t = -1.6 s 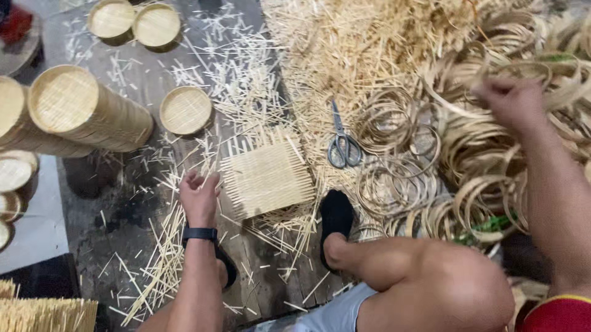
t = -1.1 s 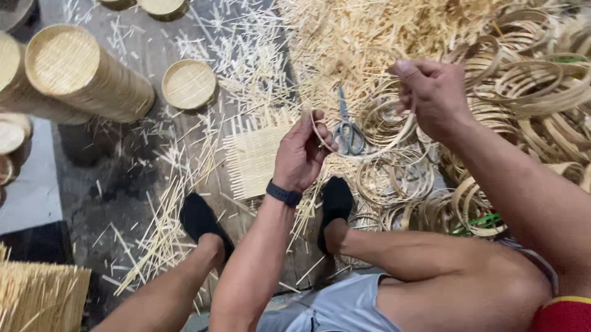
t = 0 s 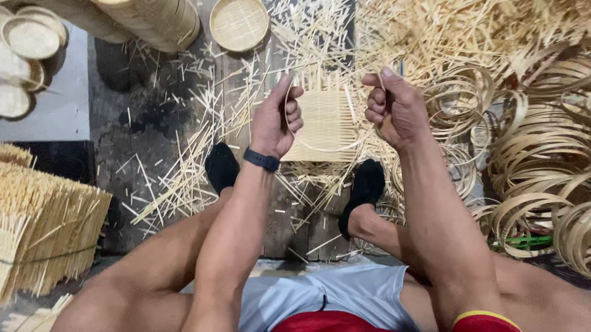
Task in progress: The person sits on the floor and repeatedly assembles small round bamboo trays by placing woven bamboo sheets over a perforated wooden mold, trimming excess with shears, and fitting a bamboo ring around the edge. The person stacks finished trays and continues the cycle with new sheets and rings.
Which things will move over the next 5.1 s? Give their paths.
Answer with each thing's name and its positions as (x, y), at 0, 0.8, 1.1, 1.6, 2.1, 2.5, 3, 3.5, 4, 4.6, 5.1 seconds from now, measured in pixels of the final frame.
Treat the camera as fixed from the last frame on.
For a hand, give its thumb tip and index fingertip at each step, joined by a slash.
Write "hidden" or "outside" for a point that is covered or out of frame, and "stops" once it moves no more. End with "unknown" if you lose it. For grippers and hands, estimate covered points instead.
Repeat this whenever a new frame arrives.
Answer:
bamboo rim strip: (331, 134) (305, 128) (307, 128) (312, 122) (310, 128) (326, 123) (325, 114) (321, 117) (311, 126) hidden hidden
woven bamboo sheet: (323, 124) (323, 124) (323, 124) (323, 124) (323, 124) (331, 109) (328, 105) (328, 105) (318, 116) (369, 117) (361, 112)
left hand: (283, 78)/(298, 91) (275, 127)/(271, 122) (277, 127)/(273, 123) (284, 122)/(279, 117) (284, 114)/(278, 119) (316, 93)/(317, 86) (322, 84)/(322, 84) (320, 77)/(318, 82) (317, 84)/(308, 94) (323, 138)/(327, 133) (329, 128)/(303, 93)
right hand: (389, 70)/(373, 84) (334, 125)/(337, 118) (338, 125)/(339, 120) (342, 124)/(347, 118) (343, 123)/(345, 119) (297, 158)/(306, 127) (322, 106)/(322, 90) (330, 84)/(328, 87) (329, 85)/(329, 107) (440, 118)/(459, 116) (382, 130)/(402, 117)

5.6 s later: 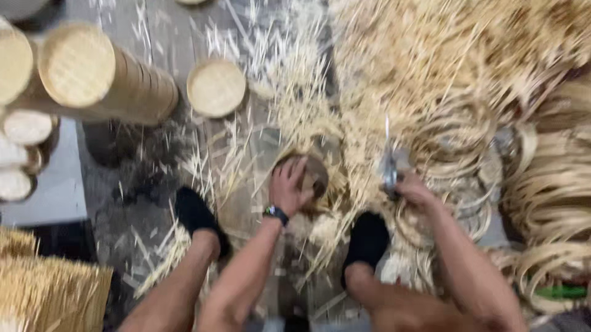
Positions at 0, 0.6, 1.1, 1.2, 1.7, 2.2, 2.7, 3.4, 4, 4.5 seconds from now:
woven bamboo sheet: (331, 177) (337, 188) (338, 191) (338, 192) (301, 155) (301, 158) (291, 156) (292, 160) (299, 157) (315, 163)
round perforated wooden mold: (302, 177) (308, 185) (308, 183) (307, 184) (304, 183) (306, 186) (306, 182) (303, 187) (301, 188) (299, 189)
gray metal shears: (389, 166) (355, 178) (356, 169) (355, 171) (355, 172) (353, 175) (361, 167) (348, 173) stops
left hand: (310, 193)/(307, 157) (320, 202)/(308, 168) (322, 202)/(312, 172) (324, 200)/(313, 169) (318, 201)/(300, 168) (323, 200)/(285, 172) (318, 198)/(284, 170) (324, 196)/(282, 171) (317, 212)/(300, 169) (318, 201)/(275, 174)
right hand: (379, 183)/(381, 181) (366, 184)/(379, 177) (368, 175)/(377, 169) (366, 178)/(377, 169) (370, 180)/(378, 173) (366, 184)/(378, 177) (369, 183)/(384, 180) (356, 186)/(376, 175) (360, 184)/(374, 176) (358, 181)/(367, 174)

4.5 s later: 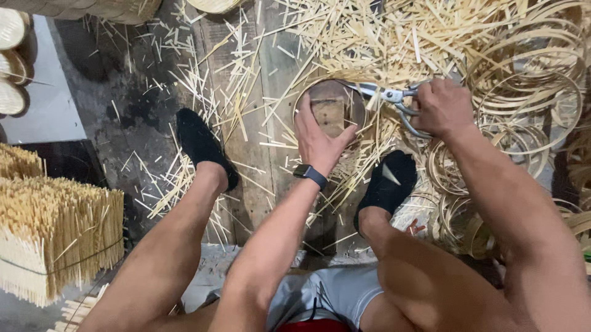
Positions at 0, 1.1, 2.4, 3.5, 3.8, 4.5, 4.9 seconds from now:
bamboo rim strip: (331, 113) (335, 119) (344, 129) (344, 117) (368, 128) (344, 117) (350, 108)
woven bamboo sheet: (356, 78) hidden hidden hidden (368, 128) (344, 117) (348, 103)
round perforated wooden mold: (331, 112) (336, 119) (346, 129) (345, 115) (379, 145) (432, 158) (405, 171)
gray metal shears: (393, 96) (381, 97) (462, 74) stops
left hand: (352, 129)/(302, 91) (337, 142)/(351, 98) (321, 95)/(317, 90) (325, 144)/(316, 134) (356, 144)/(351, 116) (313, 74)/(311, 86) (374, 137)/(374, 122)
right hand: (405, 106)/(419, 97) (400, 110)/(417, 97) (376, 133)/(385, 136) (373, 137)/(373, 138) (363, 141)/(386, 119) (435, 167)/(418, 129) (417, 173)/(407, 146)

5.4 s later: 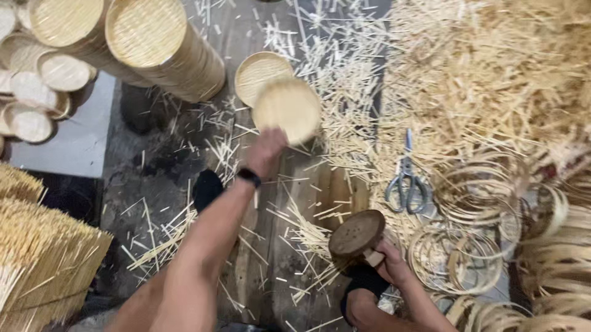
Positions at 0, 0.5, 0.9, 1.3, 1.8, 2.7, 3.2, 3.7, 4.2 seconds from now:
bamboo rim strip: (286, 111) (258, 73) (267, 83) stops
woven bamboo sheet: (286, 111) (258, 73) (267, 83) stops
round perforated wooden mold: (357, 234) (357, 234) (345, 209) (331, 225) (325, 196) stops
gray metal shears: (406, 177) (406, 177) (406, 177) (406, 177) (406, 177) (406, 177) (420, 145) (428, 168) (320, 164)
bundle of woven bamboo sheets: outside outside outside outside outside outside (86, 212) (161, 147) (141, 165)
green plastic string: hidden hidden hidden hidden outside outside (46, 269) (177, 163) (162, 187)
left hand: (274, 148)/(285, 139) (254, 108)/(263, 102) (154, 149)/(152, 142) (22, 281)/(6, 297) outside outside (54, 235)/(50, 241) (142, 149)/(148, 153) (100, 167)/(108, 170)
right hand: (378, 245)/(367, 229) (386, 248)/(375, 231) (385, 210)/(376, 202) (371, 221)/(374, 211) (382, 206)/(387, 208) (401, 215)/(397, 216) (420, 173)/(439, 163) (425, 190)/(430, 180) (337, 191)/(354, 171)

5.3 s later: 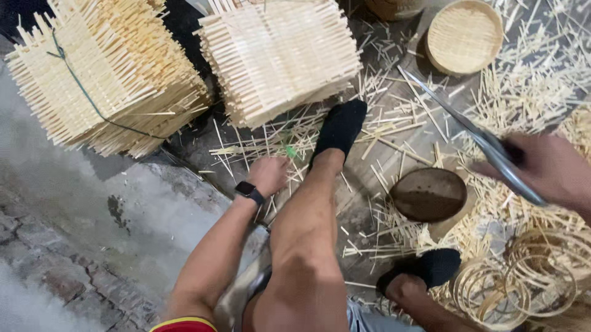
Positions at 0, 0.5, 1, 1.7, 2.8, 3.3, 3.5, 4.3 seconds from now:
round perforated wooden mold: (428, 195) (428, 195) (428, 195) (428, 195) (455, 175) hidden hidden hidden
gray metal shears: (482, 140) (522, 247) (512, 234) (506, 231) stops
green plastic string: (290, 150) (288, 130) stops
woven bamboo sheet: (277, 51) (303, 37) outside outside hidden (434, 176) (434, 176) (428, 177)
left hand: (298, 158)/(298, 152) (299, 98)/(289, 42) outside/(262, 6) outside (555, 75)/(587, 74) (394, 196)/(409, 190) (406, 196)/(411, 174) (416, 172)/(443, 147)
right hand: (477, 171)/(504, 176) (495, 263)/(514, 269) (486, 248)/(487, 246) (475, 251)/(471, 250) (451, 177)/(453, 176) (476, 200)/(472, 193) (474, 196)/(475, 191) (469, 195)/(472, 194)

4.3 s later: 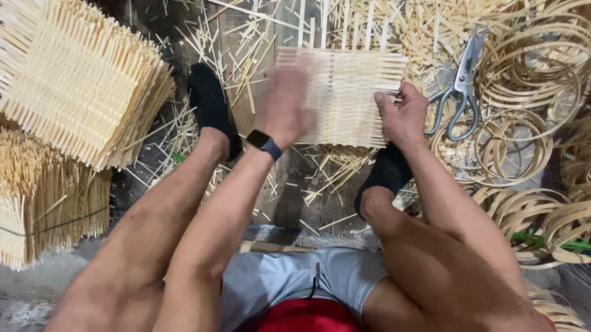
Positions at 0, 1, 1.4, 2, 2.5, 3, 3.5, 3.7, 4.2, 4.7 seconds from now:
woven bamboo sheet: (344, 97) (329, 92) (333, 97) stops
bamboo rim strip: hidden (526, 121) (580, 129) (419, 210) (371, 184) (331, 114) (331, 105) (330, 106) (330, 109) (328, 111)
left hand: (308, 114)/(313, 70) (326, 137)/(343, 105) (403, 118)/(399, 78) (365, 107)/(371, 138) (308, 101)/(307, 136) (287, 96)/(284, 96) (293, 97)/(288, 90) (294, 98)/(290, 91) (293, 102)/(287, 93) (293, 103)/(285, 99)
right hand: (378, 95)/(382, 91) (516, 136)/(522, 146) outside (555, 141)/(508, 177) (495, 97)/(479, 142) (372, 110)/(374, 108) (371, 105)/(376, 99) (369, 103)/(375, 98) (370, 105)/(374, 102) (365, 109)/(368, 102)

